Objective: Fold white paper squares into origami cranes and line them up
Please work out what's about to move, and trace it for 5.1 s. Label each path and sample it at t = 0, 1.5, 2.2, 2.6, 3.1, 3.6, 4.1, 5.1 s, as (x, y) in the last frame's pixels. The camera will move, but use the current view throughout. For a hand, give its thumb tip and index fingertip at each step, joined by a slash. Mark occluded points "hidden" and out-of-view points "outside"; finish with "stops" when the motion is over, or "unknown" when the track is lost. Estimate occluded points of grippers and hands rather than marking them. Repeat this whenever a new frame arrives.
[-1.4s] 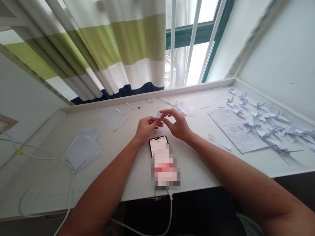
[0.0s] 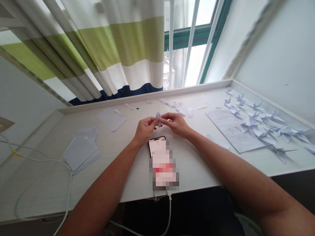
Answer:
small white origami crane: (158, 118) (167, 124) (159, 118) (157, 116) (158, 117) (159, 117) (159, 121) (160, 120)
left hand: (161, 118)/(161, 121) (167, 129)/(166, 119) (162, 119)/(159, 116) (159, 116)/(156, 116) (160, 117)/(159, 120) (157, 115)/(157, 116) (156, 117)/(155, 114) (156, 117)/(155, 118)
right hand: (158, 119)/(159, 121) (167, 118)/(168, 120) (160, 120)/(161, 124) (157, 120)/(158, 119) (158, 119)/(161, 121) (159, 119)/(161, 122) (160, 123)/(161, 125) (159, 120)/(162, 124)

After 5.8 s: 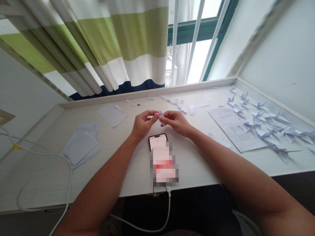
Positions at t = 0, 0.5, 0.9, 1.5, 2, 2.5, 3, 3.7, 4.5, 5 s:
left hand: (159, 114)/(159, 113) (160, 114)/(157, 114) (160, 114)/(157, 114) (159, 114)/(156, 113) (153, 112)/(152, 111) (155, 114)/(157, 114) (158, 115)/(155, 114) stops

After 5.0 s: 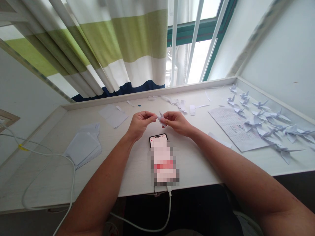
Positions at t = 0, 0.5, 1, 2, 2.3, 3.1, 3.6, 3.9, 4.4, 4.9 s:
small white origami crane: (161, 118) (161, 118) (162, 117) (162, 117) (162, 117) (159, 115) (158, 116) (163, 114) (201, 99) (246, 91)
left hand: (158, 116)/(156, 116) (158, 117)/(150, 113) (159, 115)/(158, 114) (161, 115)/(159, 116) (157, 112)/(158, 115) (157, 114)/(157, 117) (159, 116)/(159, 120) (163, 115)/(162, 117) (187, 102)/(182, 103) (218, 104)/(217, 94)
right hand: (160, 120)/(162, 122) (160, 120)/(161, 121) (160, 119)/(162, 121) (160, 119)/(162, 120) (160, 119)/(162, 120) (161, 119)/(161, 118) (162, 121)/(161, 118) (165, 115)/(165, 115) (190, 98)/(190, 103) (227, 95)/(221, 99)

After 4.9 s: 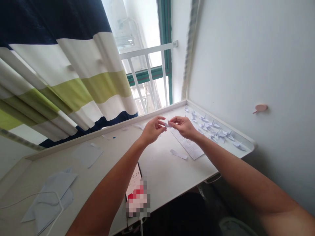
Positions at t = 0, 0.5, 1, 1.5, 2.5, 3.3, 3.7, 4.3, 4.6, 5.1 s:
small white origami crane: (167, 125) (175, 120) (177, 120) (183, 126) stops
white paper square: (51, 195) (51, 195) (51, 195) (51, 195) (51, 195) (59, 184) (54, 174) (123, 142) (129, 140) (130, 144)
left hand: (167, 128)/(166, 120) (173, 124)/(172, 116) (179, 123)/(176, 118) (182, 129)/(182, 122) (97, 156)/(95, 150) (56, 203)/(52, 184) (28, 188)/(45, 179) (113, 143)/(115, 142) (122, 141)/(123, 141) (122, 147)/(123, 148)
right hand: (167, 123)/(168, 124) (175, 119)/(175, 121) (179, 120)/(178, 121) (186, 126)/(183, 127) (113, 153)/(108, 153) (67, 186)/(65, 185) (52, 162)/(44, 160) (123, 138)/(128, 139) (133, 140)/(135, 138) (135, 142)/(140, 141)

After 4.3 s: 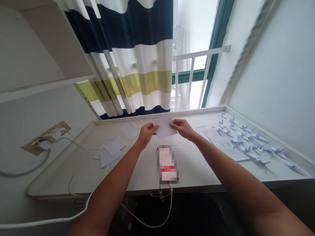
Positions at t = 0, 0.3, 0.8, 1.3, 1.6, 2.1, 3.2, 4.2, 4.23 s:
white paper square: (165, 127) (167, 128) (166, 131) (167, 131) (168, 139) (167, 133) (170, 132) stops
left hand: (160, 124)/(158, 126) (163, 126)/(160, 128) (160, 131)/(159, 133) (159, 131)/(159, 128) (160, 133)/(161, 133) (165, 133)/(164, 129) (167, 135)/(168, 140) stops
right hand: (168, 123)/(169, 126) (172, 128)/(172, 128) (172, 130)/(174, 131) (174, 130)/(173, 128) (172, 129)/(169, 131) (168, 133)/(168, 131) (170, 129)/(170, 132) (167, 132)/(168, 133) (167, 133)/(168, 133)

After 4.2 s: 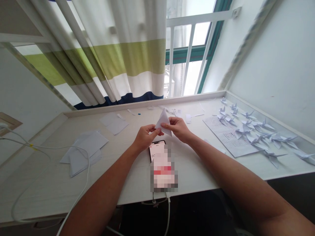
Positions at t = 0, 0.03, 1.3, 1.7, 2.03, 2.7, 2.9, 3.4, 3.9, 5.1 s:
white paper square: (164, 123) (164, 123) (168, 129) (167, 128) (165, 126) (161, 122) (159, 120) (158, 119) (155, 117) (161, 122)
left hand: (162, 128)/(162, 131) (162, 128)/(162, 132) (164, 131)/(162, 137) (164, 130)/(162, 137) (162, 128)/(161, 135) (159, 125)/(158, 129) (157, 123)/(157, 128) (155, 122)/(154, 129) (153, 120)/(152, 127) (157, 123)/(155, 129)
right hand: (161, 124)/(162, 124) (161, 124)/(162, 125) (169, 114)/(167, 119) (171, 111)/(167, 120) (166, 118)/(167, 126) (162, 122)/(166, 130) (161, 126)/(162, 133) (159, 125)/(162, 132) (160, 125)/(164, 131) (162, 124)/(163, 132)

